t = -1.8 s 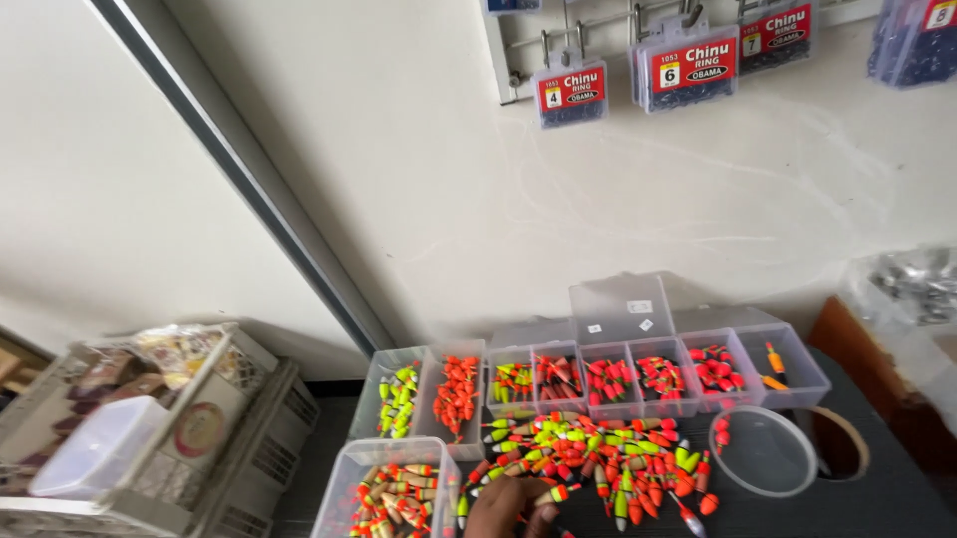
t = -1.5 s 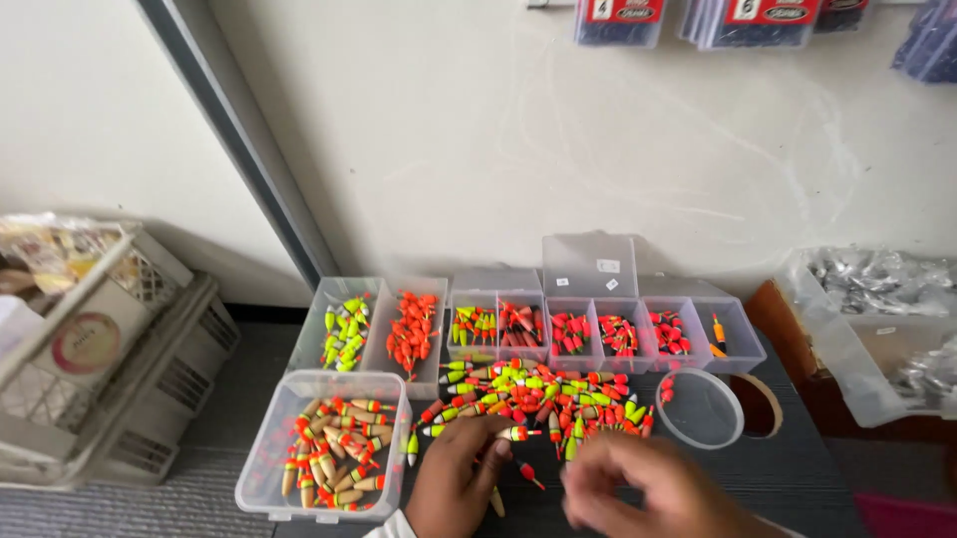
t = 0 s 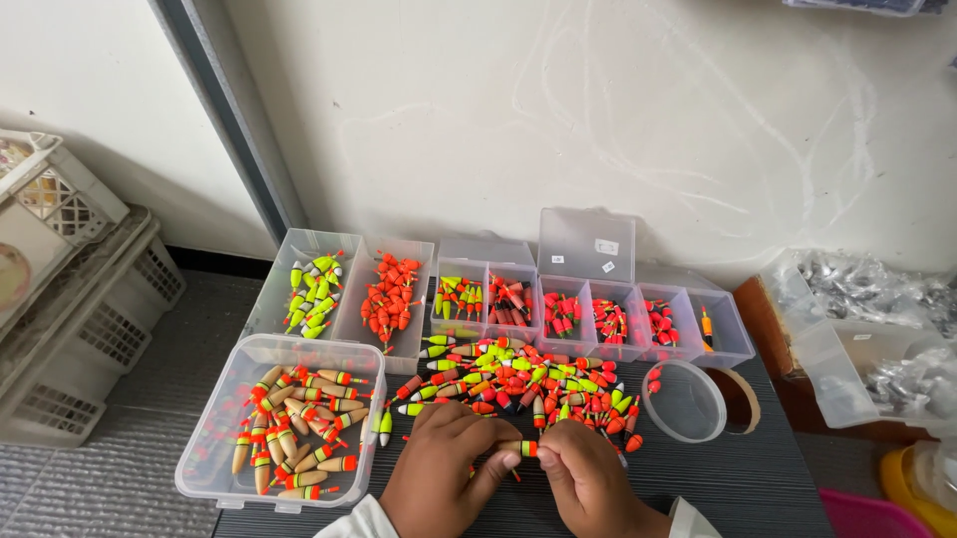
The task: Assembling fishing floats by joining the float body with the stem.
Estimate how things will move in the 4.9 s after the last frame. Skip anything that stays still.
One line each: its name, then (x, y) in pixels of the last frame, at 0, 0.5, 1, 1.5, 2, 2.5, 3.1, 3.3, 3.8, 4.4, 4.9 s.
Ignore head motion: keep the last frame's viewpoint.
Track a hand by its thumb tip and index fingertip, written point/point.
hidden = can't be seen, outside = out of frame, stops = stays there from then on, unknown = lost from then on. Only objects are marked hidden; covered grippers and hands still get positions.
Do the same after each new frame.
red and black float: hidden hidden hidden hidden hidden hidden hidden hidden hidden (516, 456) (555, 515)
left hand: (515, 454)/(518, 443) (518, 452)/(515, 447) (519, 456)/(519, 445) (522, 459)/(523, 447) (525, 458)/(526, 451) (527, 462)/(523, 453) (520, 461)/(523, 442) (519, 460)/(516, 448) (512, 452)/(508, 427) (491, 430)/(498, 412) (549, 506)/(533, 505)
right hand: (546, 452)/(544, 458) (547, 454)/(544, 460) (547, 454)/(545, 458) (545, 457)/(543, 460) (548, 459)/(544, 459) (547, 460)/(544, 462) (545, 456)/(543, 461) (546, 458)/(545, 464) (546, 429)/(545, 444) (512, 473)/(528, 462) (561, 514)/(553, 495)

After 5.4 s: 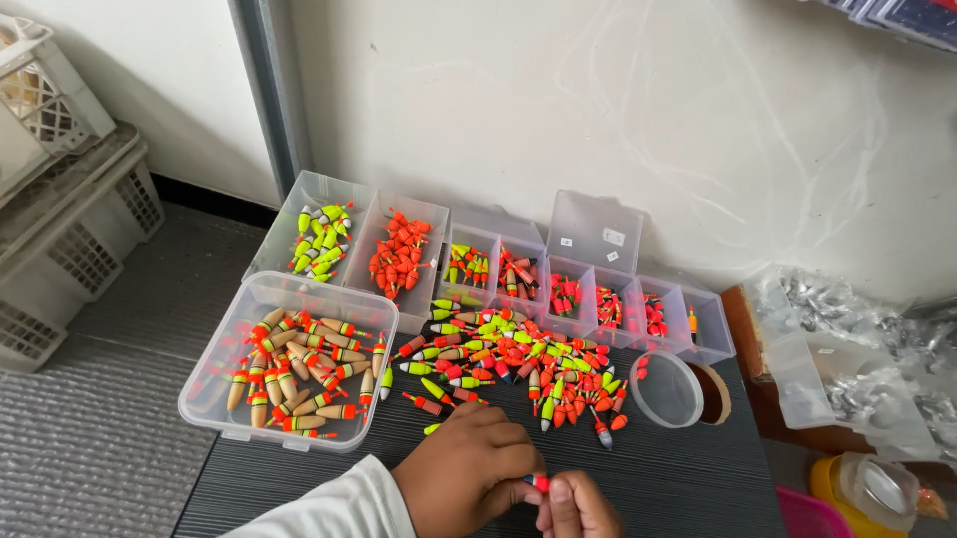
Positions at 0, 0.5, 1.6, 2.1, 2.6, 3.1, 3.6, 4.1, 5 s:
red and black float: (540, 483) (538, 467) (538, 463) (533, 469) (534, 460) hidden hidden hidden hidden
small orange float: hidden hidden hidden hidden hidden hidden (557, 415) (522, 437) (526, 428)
left hand: (546, 494)/(536, 476) (539, 478)/(536, 461) (537, 469)/(536, 459) (536, 478)/(542, 464) (541, 474)/(548, 445) (519, 430)/(524, 404) (525, 441)/(533, 409) (507, 429)/(504, 433) (513, 426)/(511, 429)
right hand: (559, 479)/(541, 511) (554, 480)/(534, 497) (547, 476)/(527, 484) (550, 478)/(531, 501) (557, 470)/(534, 487) (650, 368)/(641, 355) (555, 427)/(562, 411) (522, 442)/(523, 427) (536, 432)/(533, 437)

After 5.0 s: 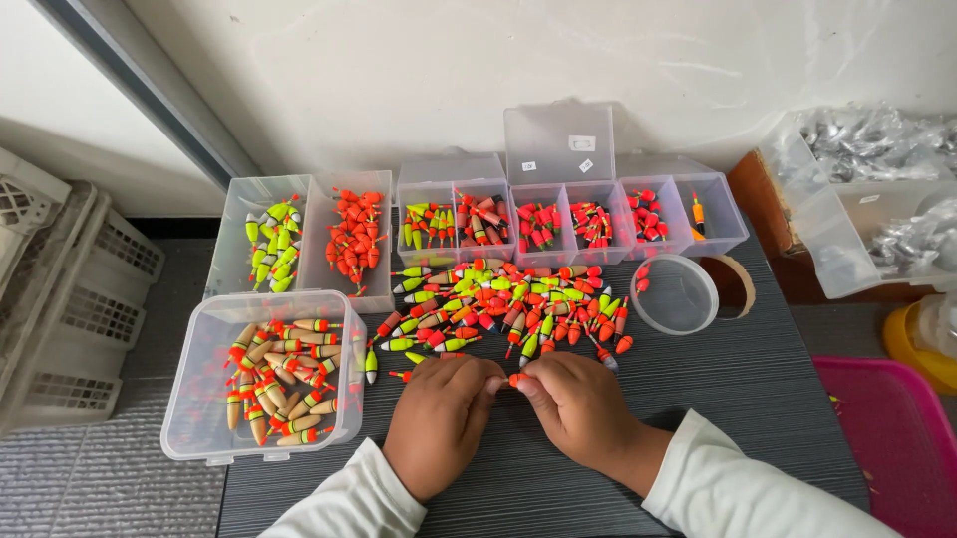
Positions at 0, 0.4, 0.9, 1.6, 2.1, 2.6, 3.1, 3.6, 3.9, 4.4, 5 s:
small orange float: hidden hidden hidden hidden (581, 331) (555, 349) (547, 352) (544, 348) stops
left hand: (496, 383)/(499, 383) (494, 381)/(490, 388) (499, 385)/(497, 392) (386, 265)/(402, 269) (497, 324)/(507, 307) (540, 359)/(532, 346) (532, 356)/(532, 353) (526, 351)/(526, 348) stops
right hand: (524, 382)/(528, 384) (516, 388)/(520, 367) (523, 385)/(530, 397) (543, 364)/(526, 369) (571, 341)/(574, 319) (555, 356)/(551, 335) (549, 362)/(552, 347) (547, 357)/(542, 334) (544, 350)/(544, 335) (543, 352)/(545, 345) (541, 355)/(541, 336)

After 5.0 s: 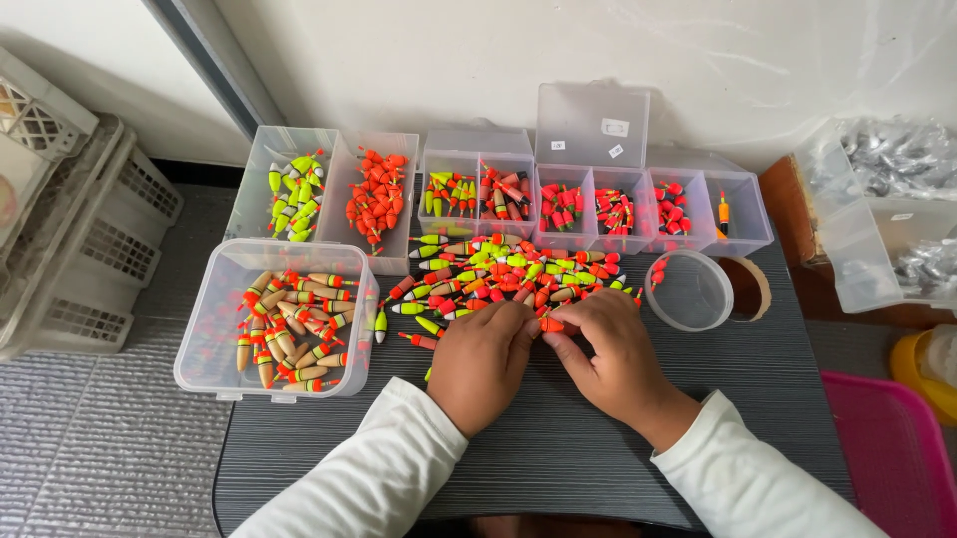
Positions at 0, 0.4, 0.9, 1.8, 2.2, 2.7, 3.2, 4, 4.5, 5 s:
small orange float: hidden hidden hidden (550, 336) (569, 329) (544, 326) stops
left hand: (534, 323)/(533, 326) (536, 327)/(536, 330) (538, 333)/(541, 332) (414, 243)/(430, 230) (462, 263)/(472, 234) (533, 340)/(532, 319) (551, 337)/(547, 320) stops
right hand: (549, 335)/(551, 316) (547, 338)/(551, 317) (554, 336)/(557, 328) (565, 332)/(551, 331) (564, 335)/(560, 319) (554, 329)/(555, 324) (570, 324)/(561, 338) stops

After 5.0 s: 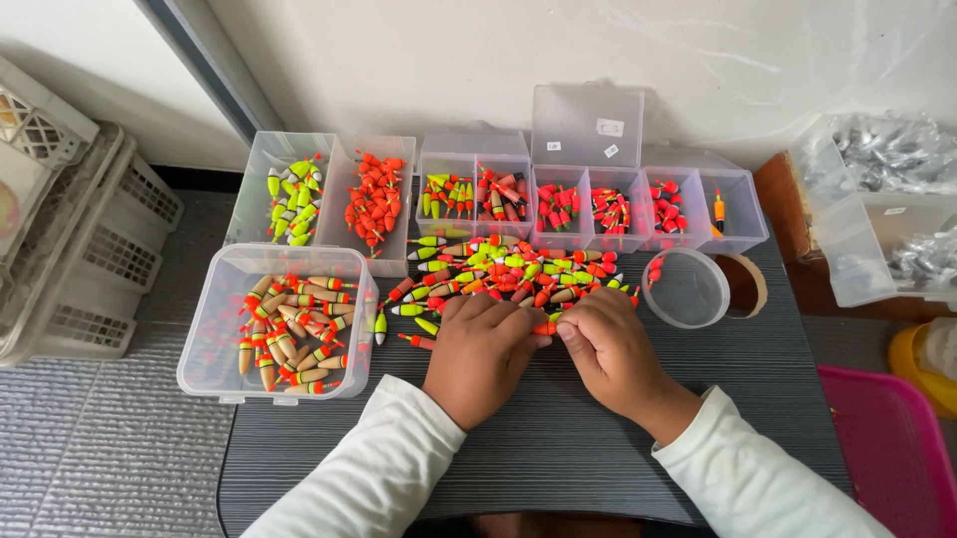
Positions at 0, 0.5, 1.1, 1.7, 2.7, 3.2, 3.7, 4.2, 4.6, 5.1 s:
small orange float: (544, 329) (543, 324) (544, 322) (421, 219) hidden hidden hidden hidden hidden hidden
neon yellow float: hidden hidden hidden hidden (595, 362) (589, 383) (578, 381) stops
left hand: (544, 338)/(544, 317) (543, 334)/(540, 313) (545, 331)/(538, 314) (594, 471)/(608, 460) (579, 370)/(566, 385) (578, 387)/(569, 391) (565, 371)/(567, 398) (565, 374)/(563, 387) (560, 368)/(567, 372) (562, 369)/(566, 373)
right hand: (563, 323)/(560, 338) (563, 323)/(562, 338) (561, 322)/(558, 336) (440, 219)/(466, 245) (596, 372)/(588, 349) (615, 390)/(596, 361) (601, 386)/(593, 406) stops

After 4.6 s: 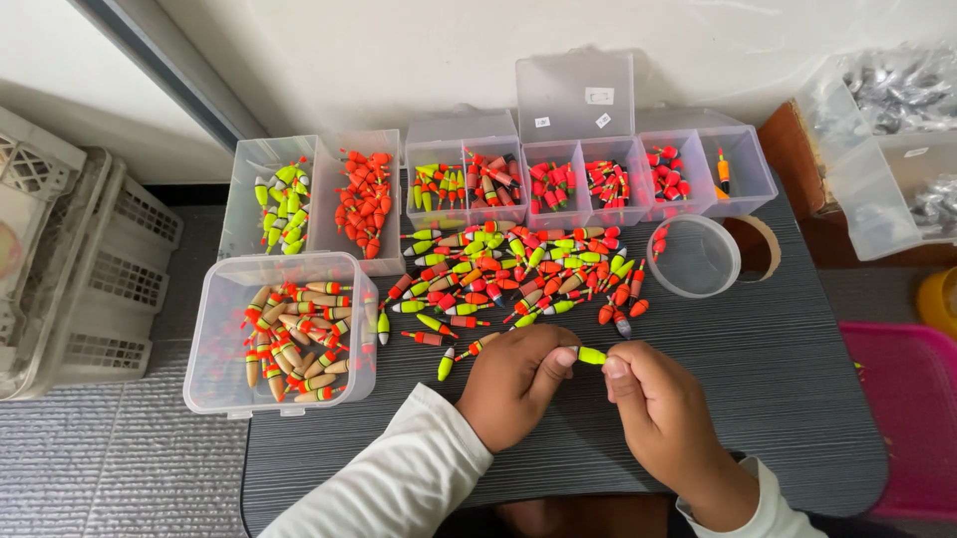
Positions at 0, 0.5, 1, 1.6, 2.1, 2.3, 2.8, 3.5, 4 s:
tan wooden float with orange tip: (481, 344) (481, 344) (481, 344) (481, 344) (481, 344) (481, 344) (481, 344) (569, 379) (588, 367)
neon yellow float: (591, 356) (591, 357) (591, 356) (594, 355) (366, 256) (262, 210) hidden hidden hidden
left hand: (571, 352)/(579, 354) (573, 353)/(579, 355) (570, 353)/(576, 351) (580, 360)/(579, 354) (453, 319)/(430, 328) (296, 214)/(247, 203) (482, 390)/(445, 353) (556, 397)/(566, 379) (544, 386)/(555, 381)
right hand: (615, 364)/(611, 387) (614, 362)/(611, 385) (614, 364)/(608, 382) (615, 359)/(612, 384) (624, 356)/(598, 370) (623, 359)/(598, 367) (612, 381)/(599, 380) (574, 401)/(577, 385) (594, 381)/(596, 363)

